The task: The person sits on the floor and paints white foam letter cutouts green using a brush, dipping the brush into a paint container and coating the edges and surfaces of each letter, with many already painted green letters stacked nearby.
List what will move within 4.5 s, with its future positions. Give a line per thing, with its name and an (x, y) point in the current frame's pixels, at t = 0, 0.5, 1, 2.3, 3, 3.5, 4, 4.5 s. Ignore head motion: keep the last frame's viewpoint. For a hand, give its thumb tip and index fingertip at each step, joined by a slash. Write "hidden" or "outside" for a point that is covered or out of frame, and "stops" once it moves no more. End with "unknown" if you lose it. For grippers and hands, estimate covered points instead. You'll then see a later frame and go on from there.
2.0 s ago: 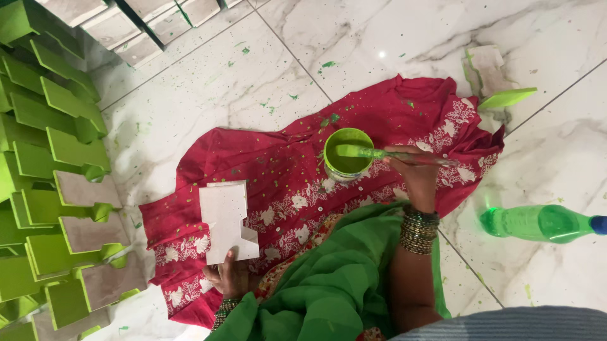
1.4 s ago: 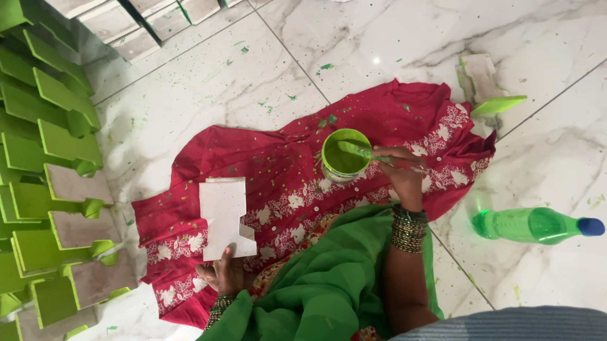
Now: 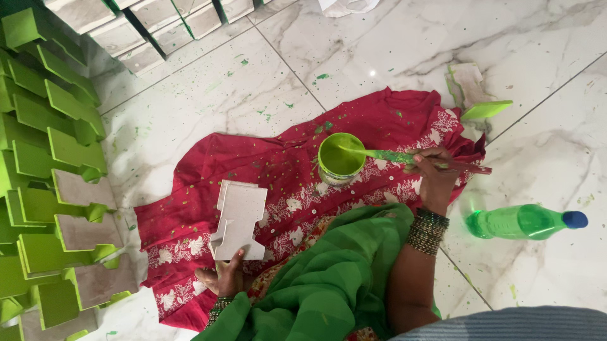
white U-shaped foam cutout: (239, 221) (239, 221) (240, 213) (220, 203) (219, 205) (223, 207) (231, 207) (235, 206)
long paintbrush with red handle: (415, 159) (408, 161) (410, 163) (309, 222) (306, 237) (306, 240) (315, 231) (317, 236)
left hand: (242, 252)/(233, 242) (242, 254)/(232, 244) (253, 244)/(202, 228) (243, 238)/(183, 220) (243, 238)/(182, 224) (244, 241)/(184, 224) (244, 244)/(187, 227) (247, 246)/(189, 229)
right hand: (418, 156)/(424, 152) (409, 155)/(412, 152) (412, 158)/(419, 155) (321, 230)/(329, 213) (312, 242)/(322, 228) (310, 247)/(320, 234) (321, 236)/(329, 222) (326, 242)/(336, 229)

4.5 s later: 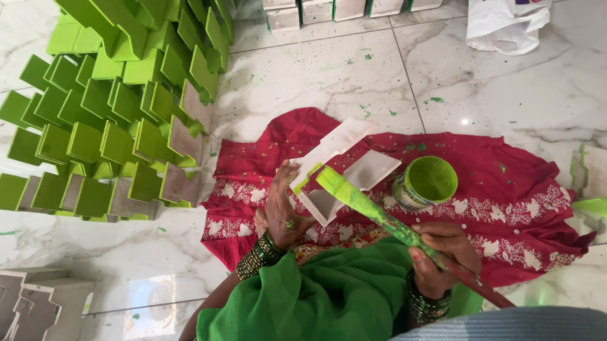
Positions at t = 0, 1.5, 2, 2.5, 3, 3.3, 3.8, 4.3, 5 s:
long paintbrush with red handle: (406, 234) (398, 232) (397, 235) (407, 231) (420, 229) (417, 228) (431, 224) (438, 224) (455, 222)
right hand: (413, 244)/(430, 238) (397, 250)/(416, 245) (399, 244)/(418, 242) (403, 236)/(422, 231) (416, 238)/(436, 238) (411, 232)/(430, 231) (430, 230)/(451, 227) (433, 229)/(455, 227) (449, 228)/(472, 226)

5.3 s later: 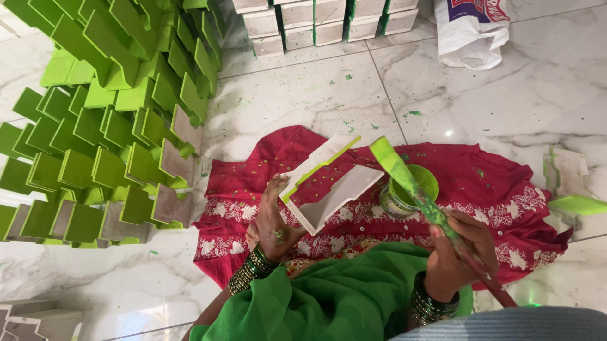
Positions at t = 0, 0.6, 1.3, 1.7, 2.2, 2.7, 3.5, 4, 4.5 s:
white U-shaped foam cutout: (325, 186) (314, 180) (319, 183) (319, 182) stops
long paintbrush with red handle: (438, 219) (409, 234) (407, 239) (425, 250) (416, 255) (385, 253) (402, 261) (412, 260) (417, 260)
right hand: (435, 223)/(449, 224) (415, 244)/(423, 229) (405, 243)/(417, 232) (412, 248)/(422, 241) (403, 259)/(417, 245) (379, 262)/(392, 251) (402, 269)/(420, 261) (414, 267)/(429, 256) (410, 262)/(425, 252)

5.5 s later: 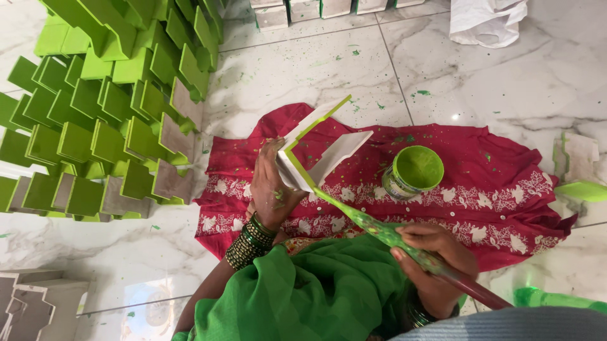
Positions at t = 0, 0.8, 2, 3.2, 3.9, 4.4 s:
white U-shaped foam cutout: (316, 152) (318, 150) (317, 142) (315, 144) (305, 139) (305, 138)
long paintbrush with red handle: (406, 246) (487, 203) (491, 182) (450, 214) (406, 223) (420, 220)
left hand: (316, 185)/(280, 141) (321, 177)/(284, 137) (316, 173)/(289, 131) (317, 172)/(277, 135) (312, 172)/(264, 135) (309, 167)/(267, 133)
right hand: (393, 250)/(409, 238) (467, 194)/(487, 193) (476, 176)/(490, 175) (459, 227)/(467, 219) (396, 234)/(410, 222) (405, 231)/(422, 223)

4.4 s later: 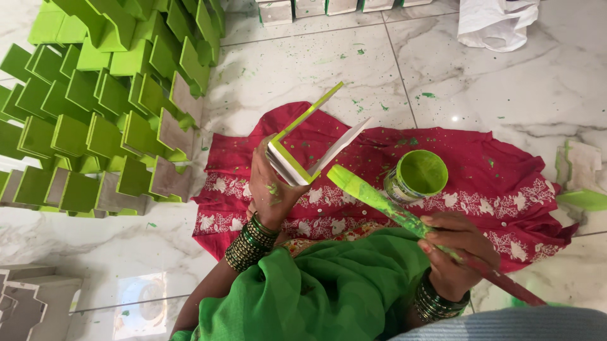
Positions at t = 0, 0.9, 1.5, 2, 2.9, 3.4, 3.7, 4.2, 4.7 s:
white U-shaped foam cutout: (311, 143) (314, 140) (312, 142) (313, 143) (292, 141) (296, 144) stops
long paintbrush with red handle: (429, 233) (417, 236) (418, 225) (413, 230) (394, 253) (408, 242) (417, 243) (425, 232) (416, 229)
left hand: (314, 172)/(272, 136) (316, 177)/(270, 139) (314, 178)/(268, 139) (315, 179)/(270, 140) (307, 183)/(252, 153) (300, 175)/(252, 147) (300, 172)/(252, 147) (292, 173)/(251, 148) (301, 167)/(249, 142)
right hand: (413, 243)/(431, 237) (406, 243)/(420, 237) (411, 239)/(423, 234) (407, 245)/(419, 239) (405, 272)/(424, 266) (417, 257)/(431, 245) (434, 257)/(440, 244) (436, 240)/(438, 228) (432, 257)/(447, 254)

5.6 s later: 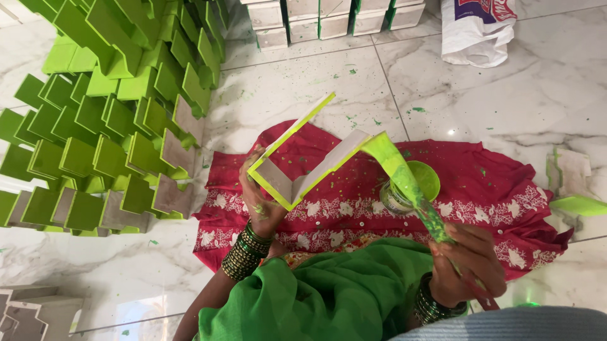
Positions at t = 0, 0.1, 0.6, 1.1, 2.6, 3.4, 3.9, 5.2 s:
white U-shaped foam cutout: (301, 159) (302, 159) (304, 160) (306, 162) (294, 182) (278, 138) (283, 111) (279, 131)
long paintbrush with red handle: (429, 218) (425, 223) (450, 219) (443, 225) (426, 225) (498, 229) (469, 196) (498, 213)
left hand: (301, 184)/(256, 154) (301, 184)/(257, 154) (303, 185)/(259, 155) (305, 186)/(262, 156) (252, 189)/(284, 182) (258, 169)/(282, 154) (263, 148)/(291, 136) (260, 161)/(292, 151)
right hand: (431, 239)/(447, 245) (431, 251)/(449, 262) (457, 244)/(474, 252) (448, 253)/(466, 251) (444, 253)/(463, 251) (485, 229)/(506, 223) (451, 190)/(463, 188) (496, 210)/(505, 209)

